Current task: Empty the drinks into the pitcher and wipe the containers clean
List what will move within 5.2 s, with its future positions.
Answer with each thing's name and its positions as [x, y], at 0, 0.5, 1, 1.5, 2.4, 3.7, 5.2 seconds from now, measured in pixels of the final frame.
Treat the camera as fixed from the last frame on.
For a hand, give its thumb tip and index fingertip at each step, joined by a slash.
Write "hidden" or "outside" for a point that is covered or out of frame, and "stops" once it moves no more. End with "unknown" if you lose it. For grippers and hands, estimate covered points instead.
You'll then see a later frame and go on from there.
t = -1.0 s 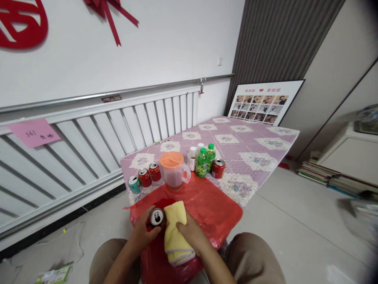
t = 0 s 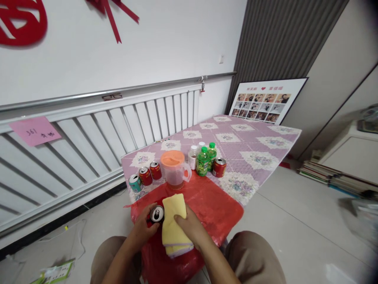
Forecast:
folded yellow cloth: [175, 225] [179, 230] [177, 233] [176, 225] [178, 228] [173, 223] [175, 226]
right hand: [176, 216]/[173, 204] [178, 221]/[175, 207] [178, 224]/[173, 210] [176, 217]/[173, 203] [177, 220]/[174, 208] [173, 215]/[170, 204] [174, 216]/[170, 207]

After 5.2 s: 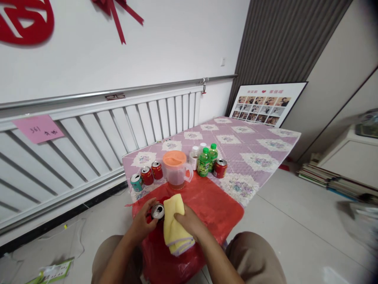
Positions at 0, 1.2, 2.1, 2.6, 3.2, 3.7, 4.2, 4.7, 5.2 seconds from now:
folded yellow cloth: [177, 225] [176, 218] [179, 227] [179, 213] [187, 238] [182, 237] [186, 241] [184, 245] [183, 244]
left hand: [156, 219]/[156, 198] [154, 218]/[158, 198] [155, 217]/[157, 197] [155, 217]/[158, 196] [179, 241]/[173, 211] [176, 229]/[169, 215] [179, 246]/[176, 215] [183, 257]/[187, 226] [183, 244]/[182, 228]
right hand: [176, 216]/[172, 206] [175, 209]/[171, 199] [177, 218]/[170, 210] [177, 202]/[175, 195] [188, 228]/[182, 210] [187, 231]/[188, 212] [193, 227]/[182, 224] [186, 229]/[184, 236] [186, 240]/[188, 212]

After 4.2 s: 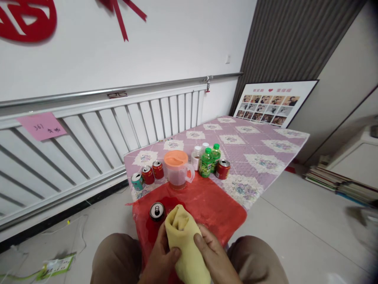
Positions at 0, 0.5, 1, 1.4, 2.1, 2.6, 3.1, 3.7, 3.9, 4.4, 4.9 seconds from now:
folded yellow cloth: [186, 245] [183, 248] [183, 248] [182, 253] [193, 244] [180, 221] [180, 228] [181, 229] [182, 230] [182, 234] [182, 234]
left hand: [178, 250]/[176, 216] [182, 263]/[187, 228] [182, 248]/[182, 230] [177, 240]/[172, 220] [157, 221]/[152, 205] [160, 215]/[156, 201] [153, 218]/[161, 199] [156, 219]/[162, 203] [153, 223]/[165, 205] [156, 224]/[162, 201] [157, 220]/[160, 202]
right hand: [194, 231]/[182, 227] [186, 232]/[183, 239] [186, 244]/[189, 214] [183, 257]/[179, 238] [191, 227]/[189, 220] [175, 207]/[174, 200] [174, 215]/[172, 209] [175, 215]/[171, 210] [176, 215]/[174, 209] [178, 221]/[173, 214] [177, 221]/[172, 215]

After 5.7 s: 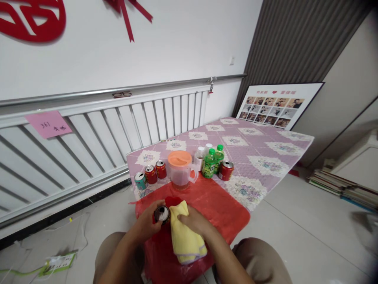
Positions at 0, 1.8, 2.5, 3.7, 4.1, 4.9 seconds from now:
folded yellow cloth: [186, 232] [185, 250] stops
left hand: [157, 221]/[165, 202] [162, 225]/[165, 204] [163, 225]/[165, 204] [163, 225]/[165, 202] [159, 228]/[165, 202] [164, 225]/[166, 202]
right hand: [180, 218]/[176, 214] [182, 235]/[177, 219] [182, 235]/[178, 217] [183, 236]/[179, 221] stops

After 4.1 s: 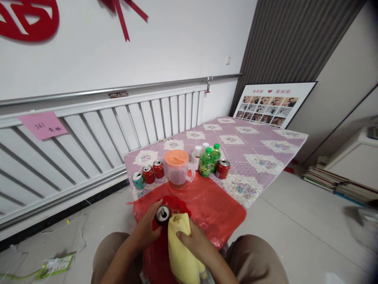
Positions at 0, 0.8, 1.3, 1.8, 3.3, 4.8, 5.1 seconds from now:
left hand: [156, 227]/[162, 201] [162, 224]/[163, 201] [161, 224]/[163, 201] [160, 225]/[162, 201] [160, 224]/[162, 202] [162, 222]/[161, 202] [159, 224]/[160, 199]

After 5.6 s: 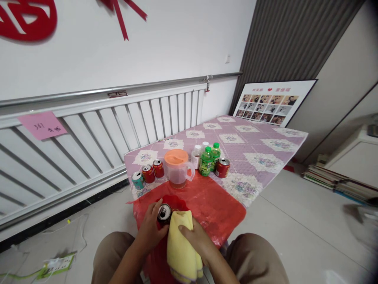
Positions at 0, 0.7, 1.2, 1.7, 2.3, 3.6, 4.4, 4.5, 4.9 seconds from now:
folded yellow cloth: [184, 246] [182, 247] [184, 245] [183, 248] [185, 247] [190, 249] [214, 223] stops
right hand: [179, 225]/[178, 213] [178, 229]/[176, 218] [181, 225]/[179, 214] [180, 229]/[176, 218] [181, 227]/[179, 215] [185, 234]/[181, 220] [212, 205]/[211, 193] [209, 205]/[210, 192] [199, 217]/[199, 200]

